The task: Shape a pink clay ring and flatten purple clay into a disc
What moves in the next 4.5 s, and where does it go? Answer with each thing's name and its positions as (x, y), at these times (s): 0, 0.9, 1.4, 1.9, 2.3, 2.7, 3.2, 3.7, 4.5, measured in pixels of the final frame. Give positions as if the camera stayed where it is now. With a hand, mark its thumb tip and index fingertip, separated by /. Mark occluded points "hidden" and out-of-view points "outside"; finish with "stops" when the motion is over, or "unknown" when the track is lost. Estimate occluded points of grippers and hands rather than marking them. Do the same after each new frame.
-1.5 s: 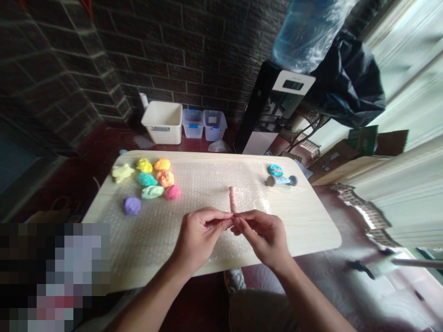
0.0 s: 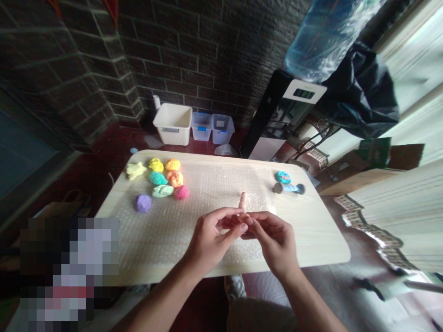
long pink clay stick: (243, 206) (240, 206) (241, 205) (242, 206) (246, 204) (240, 216) (231, 220) (193, 219) (174, 220)
left hand: (247, 225)/(246, 215) (243, 222)/(244, 218) (241, 220)/(242, 214) (242, 222)/(244, 219) (231, 216)/(235, 200) (235, 224)/(243, 219) (234, 224)/(240, 221) (207, 220)/(216, 219) (194, 220)/(198, 223)
right hand: (248, 221)/(245, 219) (248, 222)/(246, 227) (246, 223)/(243, 220) (245, 223)/(241, 218) (265, 215)/(260, 215) (275, 215)/(266, 203) (255, 217)/(254, 210) (220, 220)/(222, 212) (198, 225)/(198, 221)

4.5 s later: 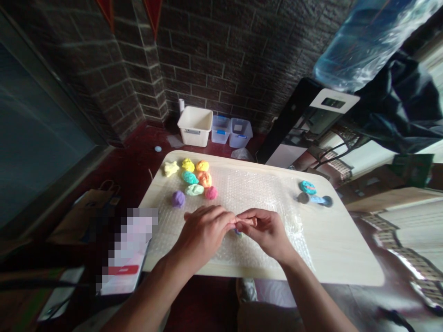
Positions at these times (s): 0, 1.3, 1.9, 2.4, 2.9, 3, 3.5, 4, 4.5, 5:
long pink clay stick: (214, 219) (219, 221) (220, 226) (225, 226) (223, 225) (223, 224) (225, 225) (226, 227) (226, 225) (222, 228)
left hand: (231, 221)/(234, 224) (242, 224)/(248, 229) (244, 228)/(248, 229) (243, 232)/(247, 219) (243, 230)/(242, 231) (242, 228)/(243, 231) (239, 227)/(238, 233) (242, 230)/(238, 230) (240, 227)/(241, 229) (240, 227)/(240, 233)
right hand: (238, 226)/(236, 222) (251, 231)/(248, 221) (251, 230)/(249, 221) (253, 225)/(250, 219) (254, 221)/(250, 218) (253, 220)/(251, 218) (255, 218)/(253, 216) (259, 218)/(255, 215) (258, 219)/(253, 213) (254, 223)/(251, 216)

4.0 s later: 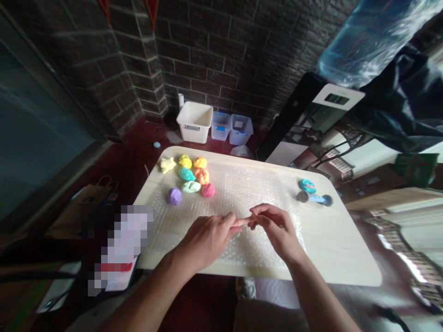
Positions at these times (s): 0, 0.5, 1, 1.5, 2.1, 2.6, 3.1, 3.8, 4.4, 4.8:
long pink clay stick: (222, 225) (222, 223) (218, 226) (218, 225) (218, 226) (218, 226) (218, 228) (212, 226) (212, 228) (216, 226)
right hand: (256, 216)/(252, 213) (255, 217)/(250, 212) (250, 222)/(247, 214) (249, 221)/(245, 213) (247, 223)/(245, 216) (246, 223)/(245, 216) (246, 224)/(243, 217) (242, 228)/(240, 220) (243, 228)/(241, 223) (245, 226)/(243, 217)

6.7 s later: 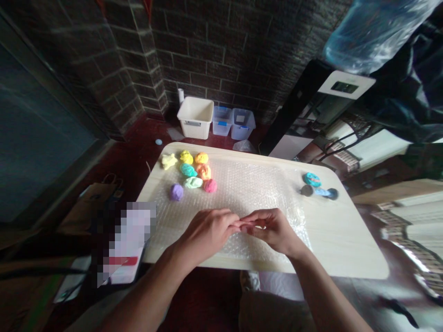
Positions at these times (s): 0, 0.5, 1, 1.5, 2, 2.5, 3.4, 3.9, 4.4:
long pink clay stick: (221, 224) (223, 223) (223, 221) (222, 218) (223, 220) (227, 222) (229, 223) stops
left hand: (238, 226)/(236, 230) (239, 228)/(237, 230) (240, 225)/(240, 228) (240, 221)/(241, 226) (241, 223)/(243, 223) (237, 223)/(240, 227) (236, 224)/(238, 231) (237, 228)/(235, 233) (236, 228)/(236, 229)
right hand: (242, 232)/(238, 224) (244, 231)/(240, 221) (245, 228)/(241, 221) (247, 227)/(245, 218) (246, 225)/(243, 219) (243, 230)/(239, 221) (244, 232)/(239, 223) (245, 231)/(240, 224) (242, 230)/(239, 229)

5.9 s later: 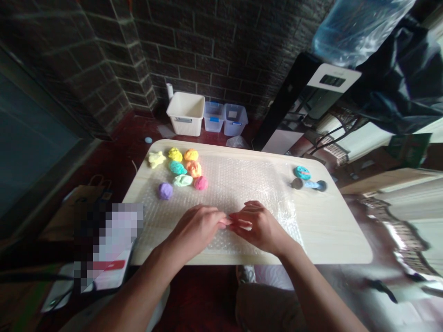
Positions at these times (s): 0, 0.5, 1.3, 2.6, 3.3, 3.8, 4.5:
long pink clay stick: (220, 222) (222, 222) (250, 212) (239, 189) (229, 183) (218, 176) (239, 192)
small purple and blue clay piece: hidden hidden (226, 219) (226, 219) (226, 219) (227, 220) (247, 200)
left hand: (223, 222)/(225, 227) (225, 224)/(225, 229) (228, 196)/(225, 192) (224, 194)/(226, 191) (217, 175)/(220, 174) (208, 166)/(211, 165) (242, 191)/(237, 180)
right hand: (230, 227)/(227, 224) (230, 227)/(230, 225) (260, 192)/(255, 196) (273, 180)/(281, 182) (253, 194)/(254, 184) (231, 224)/(228, 226) (246, 205)/(242, 196)

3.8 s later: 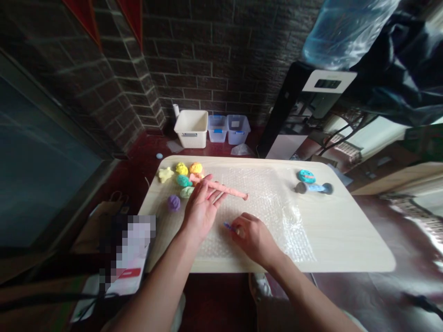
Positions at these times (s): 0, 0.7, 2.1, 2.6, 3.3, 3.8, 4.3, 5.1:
long pink clay stick: (219, 186) (238, 200) (238, 200) (237, 199) (236, 199) (230, 199) (229, 195) (224, 195)
small purple and blue clay piece: (231, 228) (246, 207) (242, 205) (243, 207) (245, 209) (234, 203) (222, 190) (223, 189)
left hand: (209, 178)/(212, 176) (240, 199)/(236, 189) (242, 203)/(238, 195) (242, 203)/(238, 193) (243, 204)/(238, 195) (232, 196)/(228, 193) (207, 183)/(212, 187) (218, 186)/(217, 185)
right hand: (235, 231)/(232, 233) (245, 213)/(240, 204) (246, 213)/(242, 210) (242, 213)/(243, 202) (245, 213)/(245, 205) (239, 217)/(244, 197) (248, 206)/(246, 205) (252, 199)/(244, 216)

